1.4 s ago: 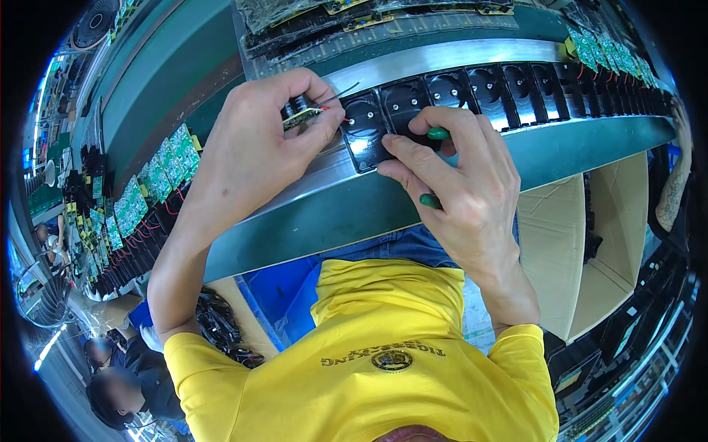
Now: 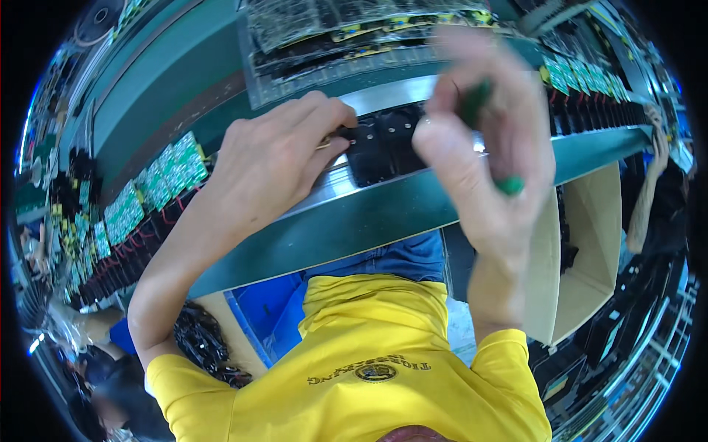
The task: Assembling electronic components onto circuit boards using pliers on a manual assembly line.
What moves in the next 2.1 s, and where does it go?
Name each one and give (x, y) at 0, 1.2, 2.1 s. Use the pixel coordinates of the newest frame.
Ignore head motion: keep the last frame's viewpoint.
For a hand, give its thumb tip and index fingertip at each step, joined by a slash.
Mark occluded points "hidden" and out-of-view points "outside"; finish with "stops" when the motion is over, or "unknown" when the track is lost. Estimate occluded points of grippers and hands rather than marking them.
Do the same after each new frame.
green-handled pliers: (487, 138) (427, 178) (408, 94)
small circuit board with wires: (326, 141) (337, 139) (341, 141)
left hand: (327, 142)/(332, 135) (342, 128)/(340, 126) (349, 140)/(346, 136)
right hand: (410, 133)/(415, 51) (397, 177)/(395, 161) (440, 37)/outside

